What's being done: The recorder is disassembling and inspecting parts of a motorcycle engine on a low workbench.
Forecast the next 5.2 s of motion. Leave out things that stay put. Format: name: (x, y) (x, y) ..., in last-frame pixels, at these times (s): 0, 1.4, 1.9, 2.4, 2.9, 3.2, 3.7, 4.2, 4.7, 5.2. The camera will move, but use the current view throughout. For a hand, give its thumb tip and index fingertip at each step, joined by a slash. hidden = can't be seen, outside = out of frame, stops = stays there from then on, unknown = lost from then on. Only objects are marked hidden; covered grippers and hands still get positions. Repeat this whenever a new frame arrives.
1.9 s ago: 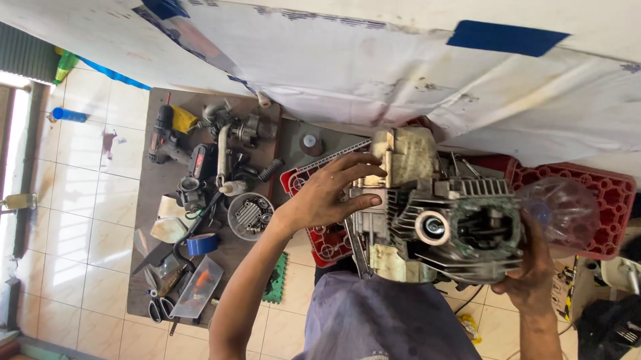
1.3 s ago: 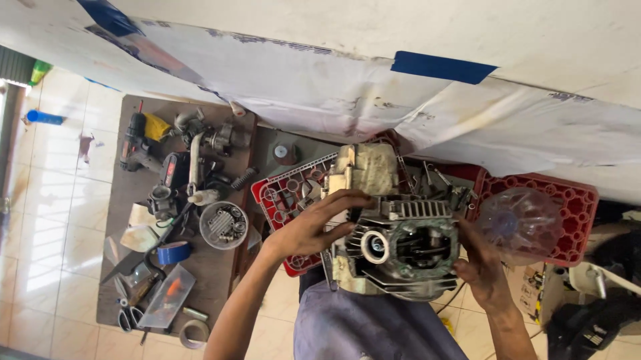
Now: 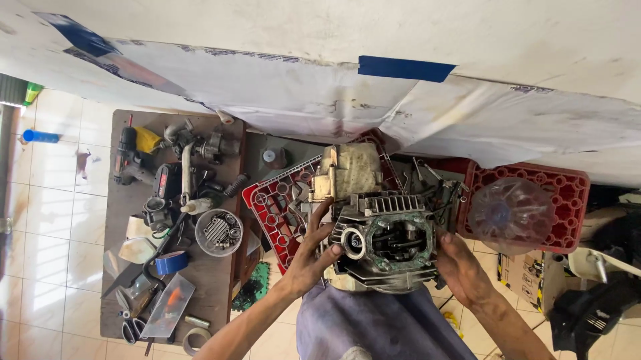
motorcycle engine with finned cylinder head: (376, 222) (372, 223) (371, 221) (370, 218) (373, 221) (368, 229) (377, 229) (348, 220) (352, 211) (364, 207)
left hand: (342, 250)/(348, 226) (351, 252)/(358, 224) (348, 237)/(340, 226) (350, 236)/(354, 224) (350, 238)/(361, 223) (342, 251)/(339, 246) (351, 273)/(349, 254) (336, 266)/(316, 240) (300, 256)/(310, 250) (343, 201)/(364, 158)
right hand: (447, 241)/(417, 228) (445, 236)/(429, 244) (436, 220)/(422, 200) (435, 237)/(414, 216) (421, 217)/(409, 211) (391, 191)/(377, 187) (384, 179)/(366, 175) (386, 153)/(380, 167) (382, 164)/(390, 181) (393, 156)/(390, 158)

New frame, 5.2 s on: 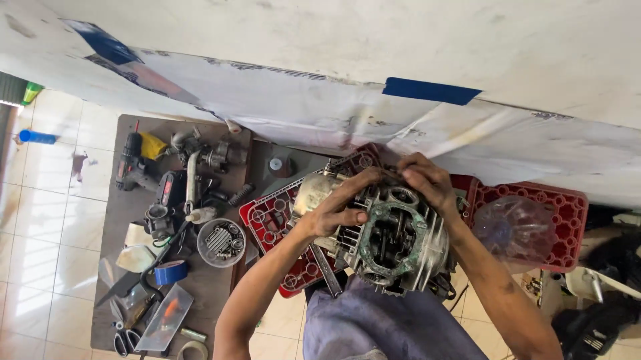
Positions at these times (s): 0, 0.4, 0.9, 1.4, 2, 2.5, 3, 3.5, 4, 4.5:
left hand: (361, 221)/(379, 178) (361, 225)/(386, 178) (368, 214)/(392, 181) (370, 201)/(389, 172) (367, 213)/(393, 180) (378, 207)/(401, 184) (378, 194)/(401, 178) (363, 212)/(397, 179) (366, 236)/(394, 185) (375, 228)/(392, 183)
right hand: (408, 177)/(403, 178) (415, 293)/(430, 244) (396, 277)/(404, 259) (401, 277)/(384, 276) (455, 243)/(446, 232) (373, 301)/(380, 279) (419, 283)/(378, 269) (422, 260)/(375, 269) (407, 258)/(369, 258) (406, 264)/(378, 263)

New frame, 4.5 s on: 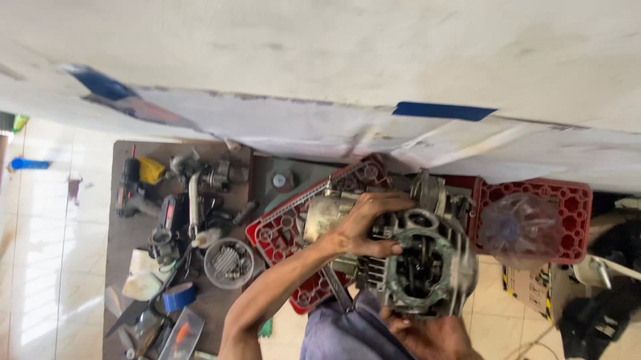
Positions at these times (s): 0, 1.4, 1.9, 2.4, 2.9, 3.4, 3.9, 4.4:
motorcycle engine with finned cylinder head: (396, 245) (417, 238) (419, 238) (419, 243) (410, 226) (411, 237) (433, 230) (422, 229)
left hand: (397, 250)/(410, 201) (398, 244)/(394, 196) (396, 240)/(395, 193) (394, 239)/(394, 192) (372, 260)/(402, 186) (371, 279)/(404, 206) (374, 245)/(392, 192) (372, 271)/(381, 186)
right hand: (429, 279)/(399, 278) (425, 298)/(466, 269) (423, 287)/(475, 290) (413, 284)/(490, 279) (416, 256)/(475, 224) (414, 242)/(456, 205) (430, 273)/(467, 237) (417, 273)/(489, 236)

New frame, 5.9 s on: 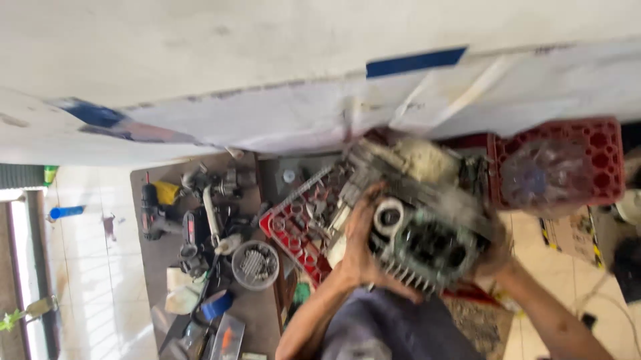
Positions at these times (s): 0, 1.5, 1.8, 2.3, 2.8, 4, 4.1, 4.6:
motorcycle engine with finned cylinder head: (413, 215) (376, 184) (371, 187) (371, 184) (371, 176) stops
left hand: (415, 304)/(382, 199) (318, 155)/(324, 139) (315, 160)/(322, 143) (318, 182)/(312, 166) (317, 214)/(317, 211) (439, 227)/(434, 218) (450, 224)/(449, 214) (500, 232)/(494, 225)
right hand: (453, 275)/(485, 211) (410, 178)/(418, 113) (405, 181)/(430, 141) (401, 180)/(429, 134) (413, 195)/(421, 184) (426, 232)/(439, 215) (439, 231)/(443, 219) (481, 217)/(483, 212)

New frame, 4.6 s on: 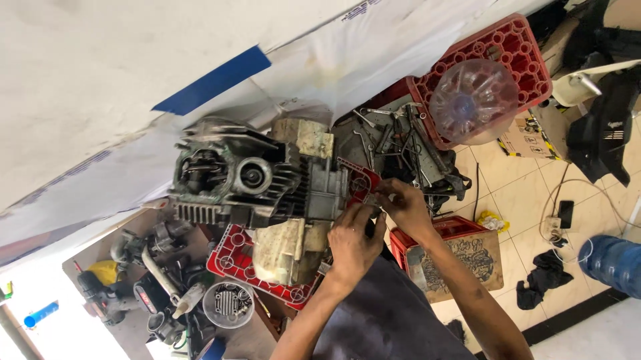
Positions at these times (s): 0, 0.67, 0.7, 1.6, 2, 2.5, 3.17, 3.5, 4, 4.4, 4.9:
left hand: (382, 216)/(375, 210) (389, 191)/(384, 183) (386, 189)/(383, 184) (386, 209)/(380, 196) (386, 210)/(380, 204) (384, 213)/(378, 205) (386, 217)/(380, 209) (385, 221)/(379, 214) (382, 247)/(376, 240) (377, 257)/(375, 240) (371, 262)/(369, 251)
right hand: (378, 197)/(378, 190) (409, 165)/(410, 164) (409, 164)/(411, 164) (401, 171)/(403, 161) (404, 170)/(406, 165) (415, 178)/(414, 158) (405, 172)/(412, 160) (408, 166)/(408, 157) (368, 202)/(370, 186) (357, 219)/(353, 206) (352, 222)/(350, 217)

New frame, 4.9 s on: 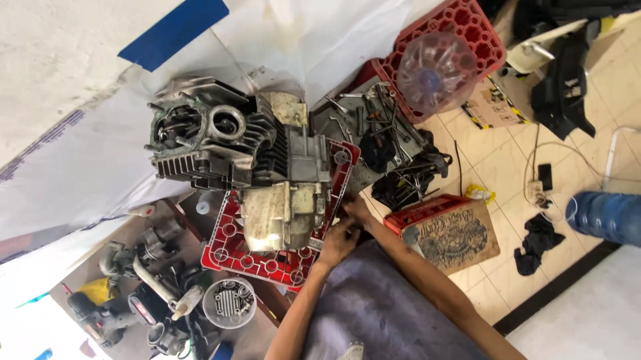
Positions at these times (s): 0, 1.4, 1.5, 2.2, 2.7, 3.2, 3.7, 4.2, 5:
T-handle socket wrench: hidden hidden hidden (413, 185) (406, 188) (368, 196) (374, 200) (380, 204) (378, 191)
left hand: (360, 231)/(356, 221) (371, 211)/(371, 204) (378, 209)/(378, 202) (400, 177)/(399, 174) (429, 159)/(429, 150) (394, 196)/(387, 192) (372, 203)/(367, 205) (368, 202)/(365, 203) (373, 205)/(370, 206)
right hand: (342, 203)/(340, 199) (397, 204)/(396, 199) (412, 202)/(410, 200) (423, 185)/(425, 181) (411, 197)/(409, 196) (379, 217)/(377, 217) (376, 209)/(375, 206) (377, 210)/(375, 207) (386, 200)/(382, 192)

